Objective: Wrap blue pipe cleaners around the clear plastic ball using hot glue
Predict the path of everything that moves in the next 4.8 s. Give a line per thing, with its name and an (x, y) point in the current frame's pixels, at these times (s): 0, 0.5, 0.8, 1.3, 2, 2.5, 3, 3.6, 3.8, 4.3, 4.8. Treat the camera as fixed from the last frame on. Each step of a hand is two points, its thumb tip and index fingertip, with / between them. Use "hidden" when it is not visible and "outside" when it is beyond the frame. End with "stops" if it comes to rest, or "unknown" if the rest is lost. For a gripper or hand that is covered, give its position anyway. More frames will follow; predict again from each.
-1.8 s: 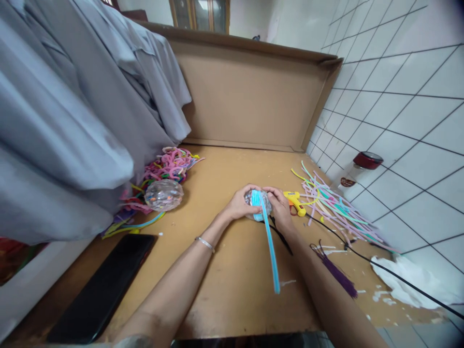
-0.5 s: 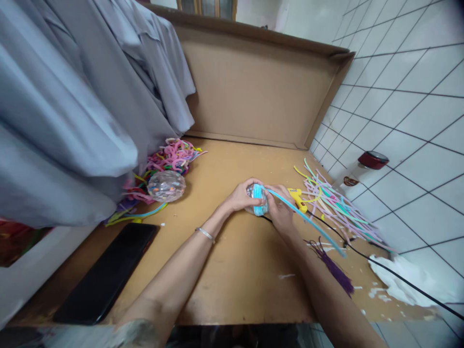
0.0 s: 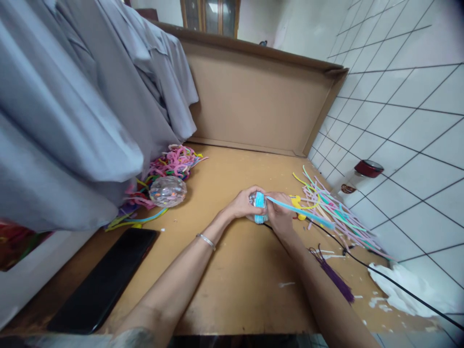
blue pipe cleaners: (293, 209) (279, 199) (278, 177) (261, 204) (243, 219) (240, 217) (244, 217) (246, 214) (241, 219) (246, 219) (248, 217)
yellow hot glue gun: (297, 204) (297, 204) (297, 204) (289, 200) (293, 186) (283, 186) stops
left hand: (263, 212)/(265, 195) (263, 209)/(263, 193) (262, 205)/(259, 191) stops
right hand: (267, 199)/(262, 198) (270, 190)/(265, 192) (265, 187)/(263, 186) (287, 201)/(297, 201) (289, 196)/(300, 190) (283, 196)/(289, 191) stops

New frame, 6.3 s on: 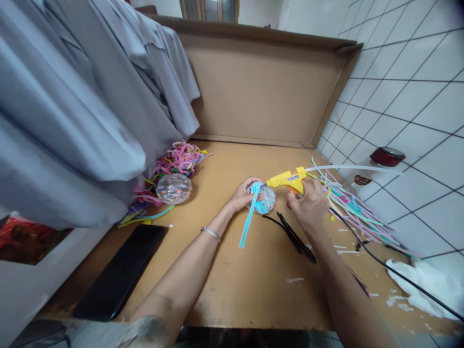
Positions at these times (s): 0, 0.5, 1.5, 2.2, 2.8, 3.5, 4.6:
blue pipe cleaners: (249, 215) (250, 216) (254, 215) (259, 217) (301, 220) (302, 219) (301, 223)
yellow hot glue gun: (290, 180) (289, 180) (296, 179) (296, 192) (301, 197) stops
right hand: (292, 191)/(297, 184) (292, 190)/(296, 185) (293, 188)/(298, 187) (295, 195)/(305, 194) (275, 197)/(268, 190) (274, 198)/(268, 196) (271, 200)/(266, 200)

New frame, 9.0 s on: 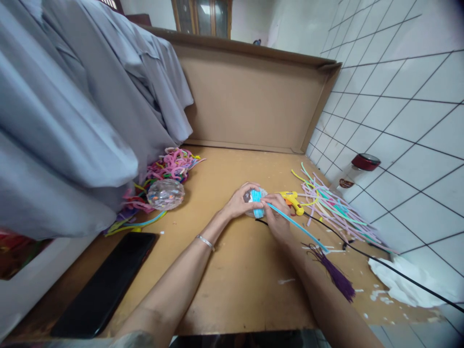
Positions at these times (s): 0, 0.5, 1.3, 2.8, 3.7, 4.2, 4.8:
blue pipe cleaners: (291, 220) (290, 220) (290, 222) (289, 222) (276, 236) stops
right hand: (264, 203)/(260, 203) (265, 202)/(260, 202) (265, 202)/(259, 202) (265, 202)/(259, 203) (269, 198)/(261, 190) (274, 195)/(264, 193) (272, 196)/(262, 193)

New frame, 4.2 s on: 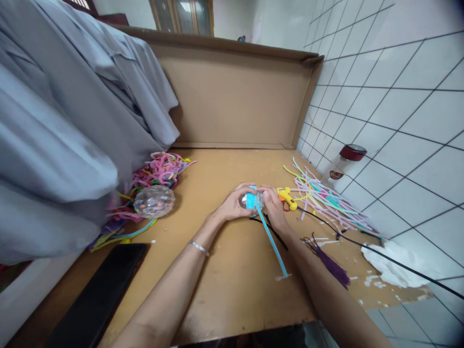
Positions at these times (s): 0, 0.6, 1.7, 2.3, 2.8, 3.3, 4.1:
blue pipe cleaners: (270, 234) (267, 234) (265, 235) (272, 222) (283, 210) (283, 213) (275, 226)
right hand: (265, 192)/(256, 191) (264, 194)/(254, 191) (265, 193)/(255, 192) (256, 201)/(253, 199) stops

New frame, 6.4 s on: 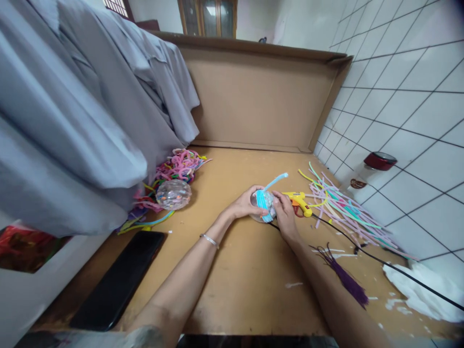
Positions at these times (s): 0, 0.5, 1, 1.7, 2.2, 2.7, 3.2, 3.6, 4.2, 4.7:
blue pipe cleaners: (274, 182) (267, 174) (264, 175) (260, 177) (268, 180) (269, 180) (270, 180) stops
yellow hot glue gun: (298, 201) (292, 196) (293, 197) (291, 179) (291, 182) stops
right hand: (275, 198)/(271, 193) (297, 193)/(298, 191) (292, 200)/(301, 201) (291, 186)/(297, 182) (291, 190)/(296, 186) (289, 191)/(294, 187) (290, 191)/(293, 189) (290, 191)/(294, 190) stops

